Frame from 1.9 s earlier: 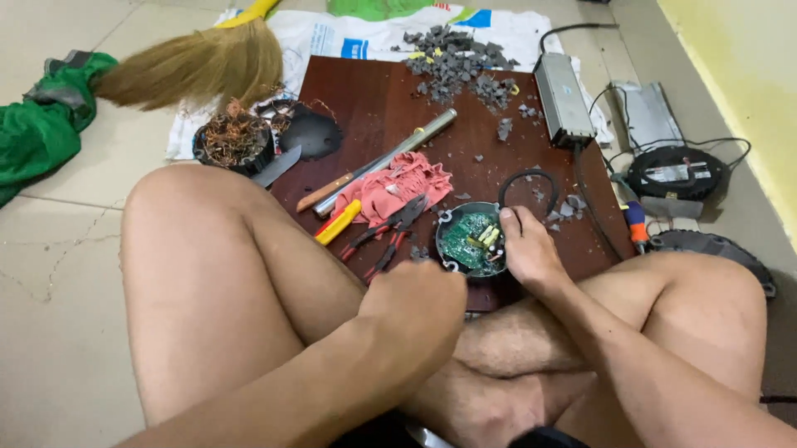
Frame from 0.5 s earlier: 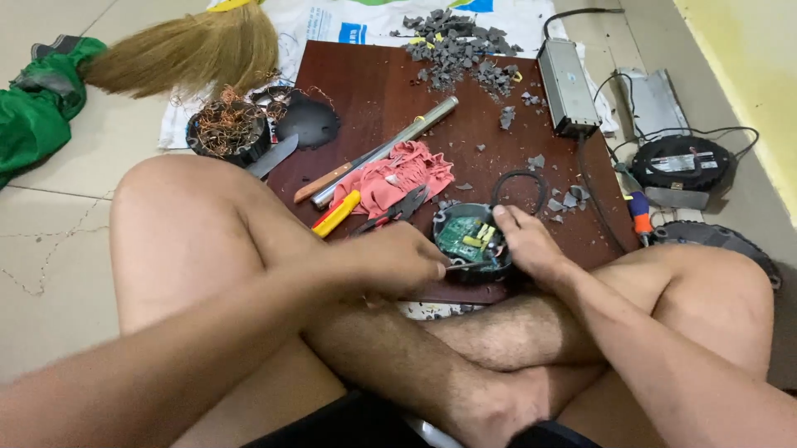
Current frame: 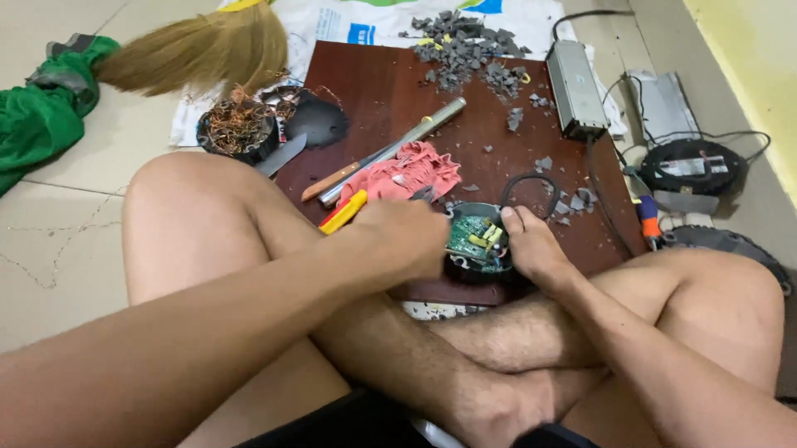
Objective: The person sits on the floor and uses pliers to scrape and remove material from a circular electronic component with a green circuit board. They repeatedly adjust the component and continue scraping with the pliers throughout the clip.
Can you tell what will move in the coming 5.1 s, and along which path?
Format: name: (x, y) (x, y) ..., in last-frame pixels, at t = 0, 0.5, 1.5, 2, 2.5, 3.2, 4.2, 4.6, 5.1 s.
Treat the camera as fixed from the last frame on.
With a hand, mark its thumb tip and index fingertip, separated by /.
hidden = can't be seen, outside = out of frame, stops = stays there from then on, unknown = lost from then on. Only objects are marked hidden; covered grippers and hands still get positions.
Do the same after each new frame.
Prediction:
round black housing with green circuit board: (477, 241) (485, 236) (504, 223) (498, 221) (495, 221) (493, 229) (490, 245) (496, 226) (490, 228)
red and black pliers: (421, 197) (421, 197) (421, 197) (411, 214) (449, 231) (418, 270) (473, 316) (506, 289) (475, 267)
thin screwdriver with blue-purple handle: (448, 251) (431, 207) (407, 144) (406, 166) stops
left hand: (426, 237)/(419, 249) (497, 247)/(481, 234) (382, 200)/(374, 182) (384, 228)/(373, 228) (409, 223)/(405, 221) (465, 294)/(446, 278) (495, 320)/(484, 323) (515, 285)/(521, 297) (486, 262)/(490, 281)
right hand: (504, 209)/(501, 214) (512, 210)/(509, 215) (507, 231)/(543, 206) (502, 236)/(539, 205) (511, 229)/(535, 211) (517, 240)/(547, 212) (505, 195)/(515, 206) (536, 202)/(551, 221) (531, 198)/(546, 215)

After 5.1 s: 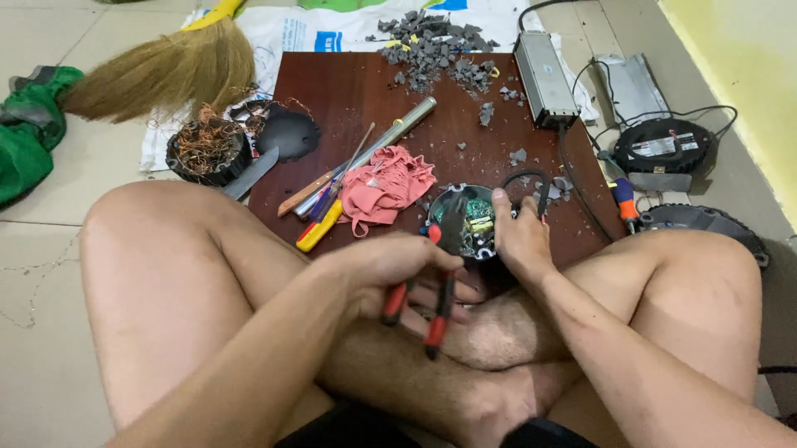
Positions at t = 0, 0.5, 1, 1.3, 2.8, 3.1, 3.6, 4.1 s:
round black housing with green circuit board: (466, 223) (468, 219) (479, 206) (490, 202) (455, 283) (429, 309) (388, 271) (413, 270)
red and black pliers: (436, 268) (370, 181) (363, 196) (363, 197) (344, 219) stops
left hand: (457, 259)/(463, 278) (367, 204)/(353, 201) (350, 210)/(342, 190) (351, 219)/(343, 201) (454, 188)/(459, 229) (416, 175)/(407, 225) (453, 220)/(462, 280) (525, 266)/(515, 320)
right hand: (501, 190)/(520, 205) (490, 206)/(510, 207) (499, 210)/(522, 195) (515, 198)/(527, 200) (449, 232)/(436, 231) (430, 218)/(426, 236) (440, 212)/(442, 229) (500, 180)/(499, 213)

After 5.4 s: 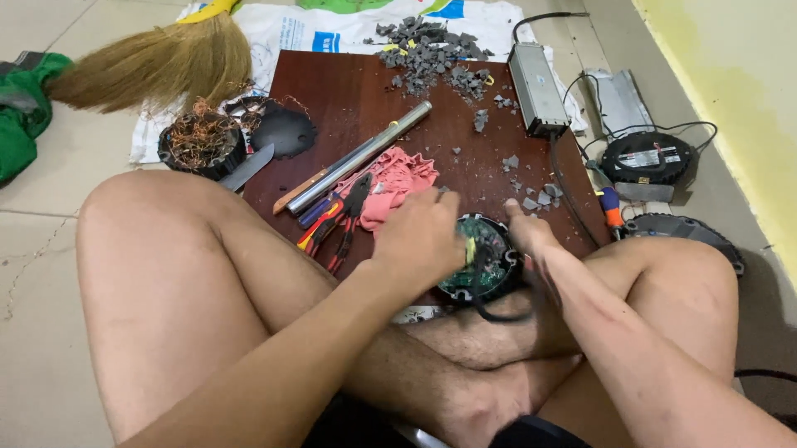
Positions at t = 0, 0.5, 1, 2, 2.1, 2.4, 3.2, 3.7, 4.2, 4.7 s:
round black housing with green circuit board: (478, 259) (458, 260) (453, 264) (438, 244) (438, 244) (438, 242) (439, 240) (439, 241) (440, 255) (447, 262)
left hand: (454, 234)/(446, 213) (462, 244)/(466, 231) (474, 259)/(460, 239) (430, 217)/(418, 218) (430, 217)/(418, 216) (420, 219)/(408, 218) (414, 219)/(409, 221) (407, 236)/(405, 225) (411, 264)/(413, 253) (416, 253)/(423, 243)
right hand: (500, 202)/(518, 229) (471, 212)/(477, 216) (475, 225)/(467, 226) (465, 235)/(461, 221) (465, 232)/(462, 228) (465, 225)/(463, 220) (472, 246)/(462, 222) (448, 280)/(465, 206) (459, 257)/(462, 217) (464, 257)/(455, 237)

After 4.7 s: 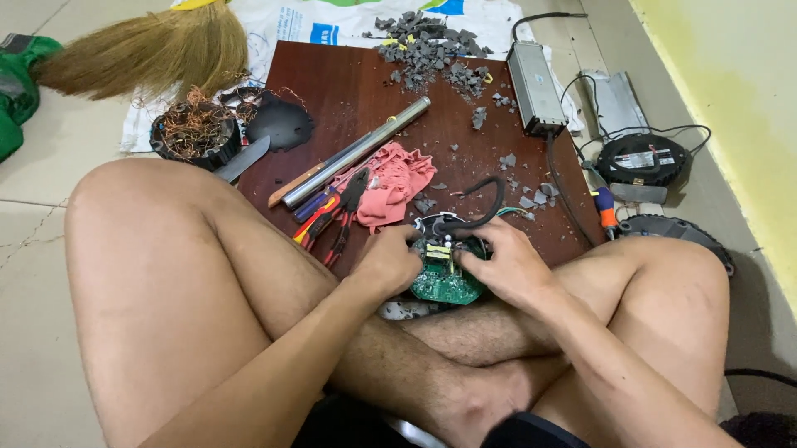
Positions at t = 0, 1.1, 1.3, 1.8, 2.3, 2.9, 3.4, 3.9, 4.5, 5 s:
round black housing with green circuit board: (445, 261) (439, 266) (438, 266) (446, 263) (449, 263) (445, 272) (437, 271) (435, 274) (427, 272) (460, 225)
left hand: (414, 252)/(421, 242) (412, 252)/(418, 244) (411, 250)/(418, 243) (414, 249)/(421, 241) (445, 257)/(446, 243) (434, 259)/(431, 247) (423, 281)/(425, 279) (421, 276)/(425, 272) (419, 299)/(424, 296) (480, 269)/(437, 228)
right hand: (462, 257)/(454, 237) (458, 265)/(461, 252) (453, 266)/(461, 247) (489, 245)/(485, 231) (473, 263)/(466, 232) (471, 266)/(463, 237) (462, 265)/(457, 241) (457, 268)/(452, 241) (469, 266)/(465, 254) (487, 235)/(488, 233)

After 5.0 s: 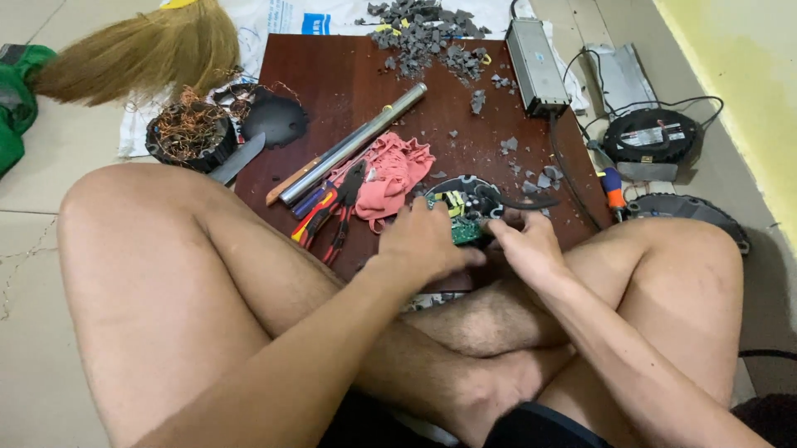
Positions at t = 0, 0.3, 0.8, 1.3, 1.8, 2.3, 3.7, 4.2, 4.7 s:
red and black pliers: (339, 209) (339, 209) (339, 209) (339, 209) (339, 209) (339, 209) (355, 202) (356, 187) (356, 233)
left hand: (481, 259)/(437, 219) (435, 217)/(425, 211) (470, 226)/(435, 200) (458, 223)/(434, 203) (455, 228)/(433, 212) (451, 228)/(432, 205) (349, 215)/(331, 201) (348, 215)/(340, 198) (398, 237)/(397, 221)
right hand: (488, 224)/(490, 222) (487, 226)/(495, 226) (477, 227)/(489, 221) (481, 233)/(491, 224) (477, 232)/(493, 231) (471, 230)/(490, 226) (490, 196)/(497, 207) (492, 195)/(500, 204) (484, 206)/(487, 220)

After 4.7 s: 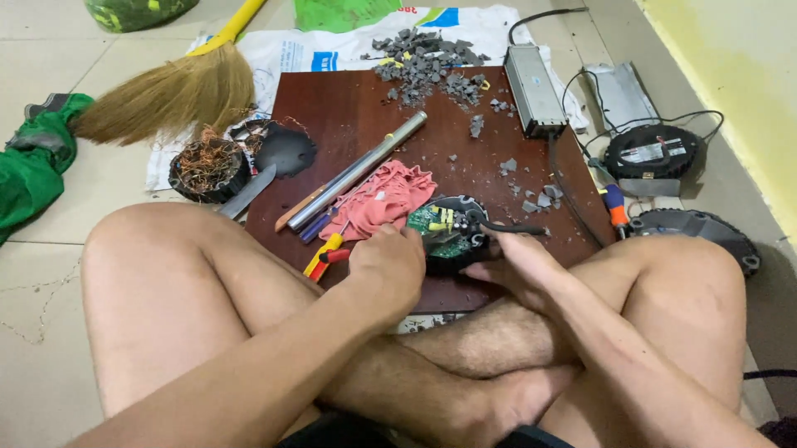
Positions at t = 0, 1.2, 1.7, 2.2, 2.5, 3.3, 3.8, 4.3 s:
round black housing with green circuit board: (450, 233) (445, 235) (451, 238) (453, 236) (450, 252) (444, 262) (452, 267) (454, 275)
red and black pliers: (355, 254) (409, 192) (443, 182) (409, 211) (391, 271) (387, 239) (409, 218) (383, 251)
left hand: (397, 257)/(397, 241) (405, 203)/(434, 181) (423, 208)/(457, 184) (420, 231)/(413, 211) (430, 278)/(412, 284) (405, 247)/(402, 240) (427, 258)/(421, 224) (419, 274)/(403, 259)
right hand: (480, 225)/(487, 237) (481, 222)/(475, 233) (482, 223)/(476, 235) (480, 221)/(477, 232) (479, 231)/(476, 241) (473, 227)/(470, 233) (477, 233)/(467, 237) (475, 225)/(475, 238)

